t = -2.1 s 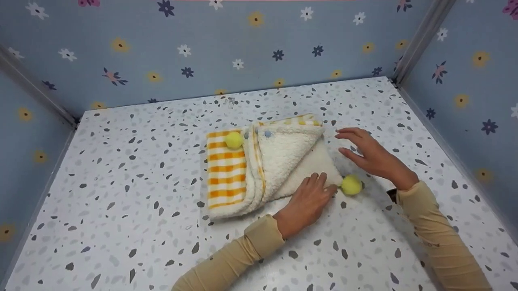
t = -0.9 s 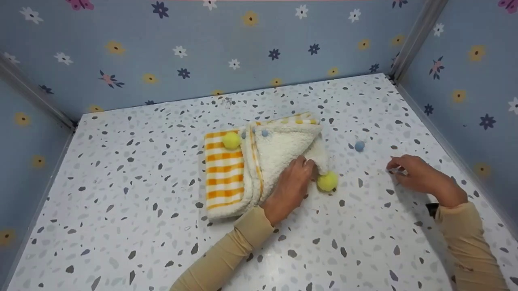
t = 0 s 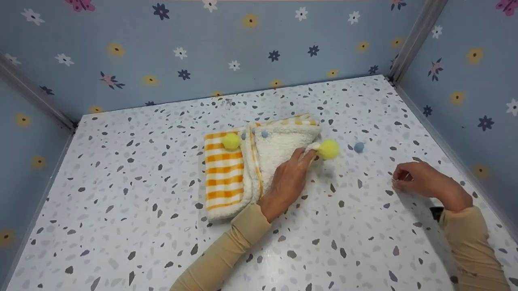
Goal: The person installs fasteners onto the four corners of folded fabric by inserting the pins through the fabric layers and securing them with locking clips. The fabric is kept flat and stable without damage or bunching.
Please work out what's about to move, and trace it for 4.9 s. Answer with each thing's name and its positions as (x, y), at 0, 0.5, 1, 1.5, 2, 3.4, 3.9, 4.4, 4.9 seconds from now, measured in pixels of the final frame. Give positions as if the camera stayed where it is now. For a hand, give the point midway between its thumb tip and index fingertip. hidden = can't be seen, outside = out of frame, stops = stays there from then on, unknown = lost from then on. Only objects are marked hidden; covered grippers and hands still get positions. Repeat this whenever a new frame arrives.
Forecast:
small fastener pin: (395, 181) (381, 170) (360, 158) (341, 153) (324, 151) (312, 148) hidden hidden hidden
left hand: (304, 153) (300, 147) (298, 145) (296, 145) (297, 145) (303, 143) (304, 142) (303, 143) (306, 154)
right hand: (387, 180) (374, 169) (354, 159) (334, 152) (319, 152) (305, 144) (307, 152) (307, 144) (327, 140)

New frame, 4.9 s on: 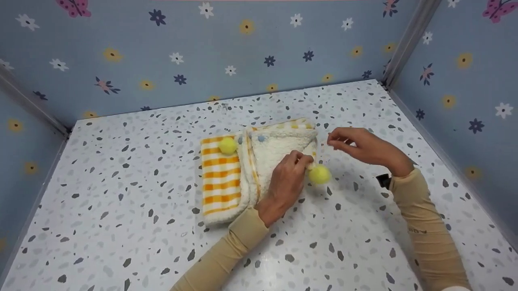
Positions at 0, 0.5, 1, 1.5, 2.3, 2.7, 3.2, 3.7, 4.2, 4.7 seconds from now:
small blue fastener cap: (354, 150) (354, 150) (355, 150) (353, 149) (342, 142) (333, 139) (316, 141) (308, 147) (305, 150) (304, 151)
right hand: (323, 143) (342, 139) (346, 148) (345, 148) (334, 139) (325, 138) (310, 140) (303, 147) (300, 151) (299, 152)

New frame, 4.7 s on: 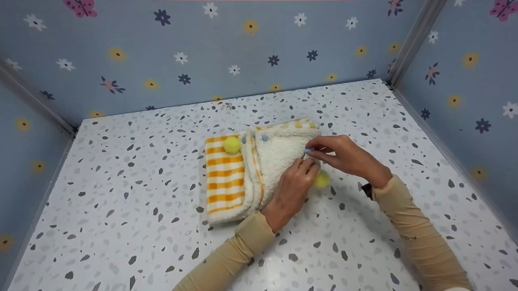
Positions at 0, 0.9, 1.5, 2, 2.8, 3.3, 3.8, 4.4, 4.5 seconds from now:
small blue fastener cap: (308, 150) (309, 151) hidden hidden (328, 181) stops
left hand: (309, 163) (308, 162) (306, 158) (319, 169) (316, 184) (304, 159) (258, 121) (249, 131) (250, 132)
right hand: (302, 151) (303, 151) (304, 156) (312, 169) (323, 178) (312, 160) (289, 126) (267, 128) (267, 129)

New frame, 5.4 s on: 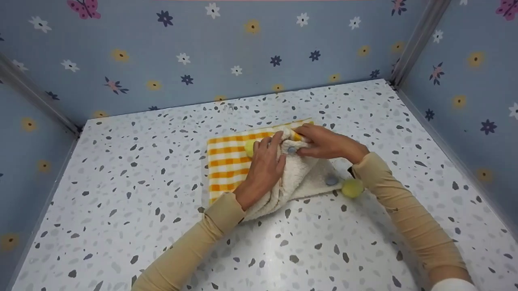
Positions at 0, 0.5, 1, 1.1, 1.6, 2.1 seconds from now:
left hand: (278, 139) (302, 152) (316, 172) (319, 177) (324, 194) (326, 215)
right hand: (288, 142) (306, 152) (318, 171) (319, 174) (318, 185) (317, 186)

